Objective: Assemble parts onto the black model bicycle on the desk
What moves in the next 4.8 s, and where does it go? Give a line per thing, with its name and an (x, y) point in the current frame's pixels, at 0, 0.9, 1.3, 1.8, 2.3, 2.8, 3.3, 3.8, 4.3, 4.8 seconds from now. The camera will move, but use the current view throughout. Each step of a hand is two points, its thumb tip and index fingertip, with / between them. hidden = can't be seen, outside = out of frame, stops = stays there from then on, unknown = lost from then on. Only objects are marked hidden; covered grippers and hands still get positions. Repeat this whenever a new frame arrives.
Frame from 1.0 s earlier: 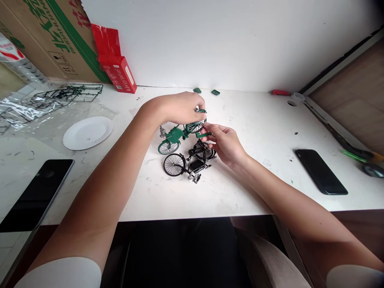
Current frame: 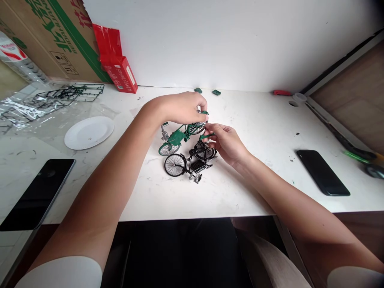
green model bicycle: (182, 134) (182, 135) (182, 135) (186, 138) stops
small green plastic bicycle part: (206, 135) (208, 138) (207, 138) (210, 138) (209, 136) (210, 136) (216, 133) stops

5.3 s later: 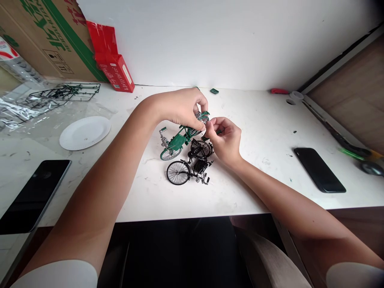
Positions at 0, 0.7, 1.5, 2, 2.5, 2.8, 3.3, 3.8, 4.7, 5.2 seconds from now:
small green plastic bicycle part: (216, 131) (214, 130) (215, 132) (215, 132) (215, 132) (214, 131) (206, 132) (206, 134) (206, 135) hidden
left hand: (201, 130)/(202, 123) (199, 128)/(198, 123) (198, 128)/(195, 119) (200, 125)/(195, 114) (200, 126)/(195, 116) (199, 126)/(194, 117) (201, 121)/(194, 114) (206, 120)/(198, 121) (208, 116)/(201, 120) (200, 117)/(192, 120)
right hand: (204, 120)/(208, 127) (201, 122)/(205, 126) (203, 125)/(207, 127) (205, 122)/(209, 126) (205, 122)/(210, 124) (204, 119)/(207, 123) (203, 120)/(204, 124) (202, 121)/(207, 127) (204, 125)/(209, 127) (201, 128)/(204, 130)

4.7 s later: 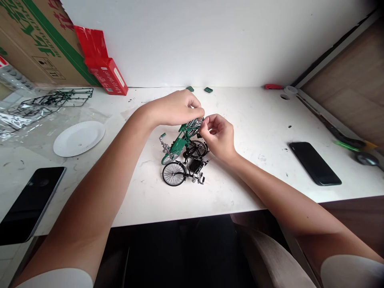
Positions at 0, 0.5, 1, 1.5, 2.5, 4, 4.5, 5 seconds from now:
green model bicycle: (182, 138) (178, 140) (178, 141) (177, 141) (176, 140) (176, 135) (175, 134) (179, 133)
small green plastic bicycle part: (200, 134) hidden hidden hidden (210, 133) (210, 133) (210, 133) (201, 133)
left hand: (200, 116)/(194, 120) (192, 117)/(185, 121) (193, 119)/(186, 125) (191, 120)/(183, 122) (192, 119)/(183, 121) (194, 115)/(191, 118) (192, 119)/(192, 116) (198, 119)/(198, 116)
right hand: (198, 125)/(203, 127) (194, 128)/(198, 130) (197, 128)/(199, 130) (196, 127)/(198, 129) (197, 125)/(199, 125) (196, 123)/(201, 124) (196, 123)/(200, 124) (198, 117)/(202, 123)

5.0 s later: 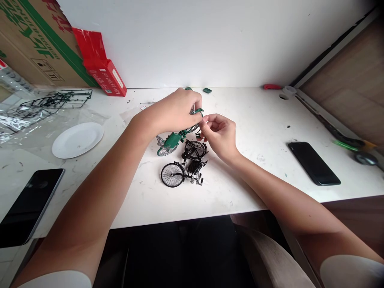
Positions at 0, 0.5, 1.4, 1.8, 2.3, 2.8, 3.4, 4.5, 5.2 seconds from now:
green model bicycle: (178, 134) (180, 135) (179, 135) (178, 136) (176, 136) (169, 130) (167, 133) (167, 140) (167, 139)
small green plastic bicycle part: (199, 134) (200, 133) (202, 131) (200, 131) (199, 133) (193, 137) (186, 143) (186, 150) (186, 149)
left hand: (196, 120)/(196, 117) (197, 119)/(197, 118) (198, 121)/(197, 117) (198, 121)/(196, 117) (197, 123)/(194, 117) (189, 122)/(192, 116) (191, 130)/(192, 123) (188, 138)/(192, 131) (189, 137)/(192, 128)
right hand: (196, 118)/(201, 124) (198, 118)/(202, 123) (200, 118)/(205, 121) (202, 118)/(205, 120) (196, 121)/(200, 118) (193, 123)/(196, 120) (189, 131)/(192, 132) (188, 140)/(190, 140) (188, 143)/(192, 138)

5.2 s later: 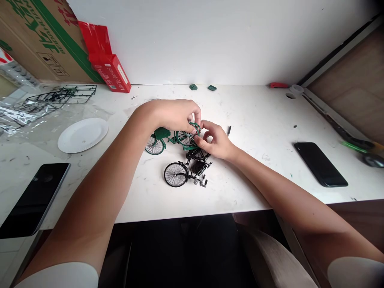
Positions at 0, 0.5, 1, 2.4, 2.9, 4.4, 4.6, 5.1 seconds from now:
small green plastic bicycle part: (191, 146) (193, 146) (194, 147) (194, 145) (193, 146) (195, 144) (195, 143) (193, 139)
left hand: (194, 134)/(197, 126) (196, 136)/(198, 127) (197, 136)/(200, 126) (195, 134)/(198, 125) (196, 135)/(199, 125) (196, 134)/(201, 125) (196, 132)/(199, 124) (193, 128)/(190, 122)
right hand: (193, 140)/(197, 135) (192, 139)/(200, 138) (195, 139)/(200, 138) (191, 138)/(198, 137) (198, 136)/(199, 138) (192, 133)/(196, 134) (192, 131)/(197, 133) (194, 126)/(197, 129)

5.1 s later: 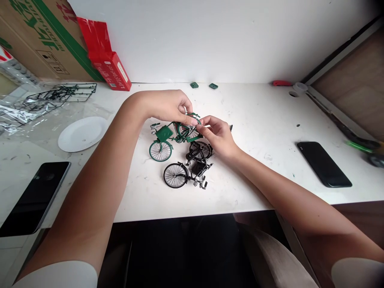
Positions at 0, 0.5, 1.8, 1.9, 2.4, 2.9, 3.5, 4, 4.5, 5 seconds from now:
small green plastic bicycle part: (194, 138) (188, 133) (196, 123) (198, 127) (200, 125) stops
left hand: (194, 127)/(191, 120) (192, 122)/(187, 118) (189, 125)/(186, 117) (190, 124)/(186, 111) (187, 125)/(190, 116) (192, 131)/(192, 117) (195, 131)/(194, 117) (192, 128)/(191, 117) (196, 127)/(195, 115) (192, 125)/(192, 115)
right hand: (195, 125)/(198, 128) (196, 140)/(195, 126) (200, 120)/(201, 121) (198, 121)/(200, 118) (196, 125)/(200, 117) (192, 128)/(202, 124) (194, 127)/(202, 124) (193, 128)/(202, 125) (192, 130)/(200, 127) (195, 126)/(203, 124)

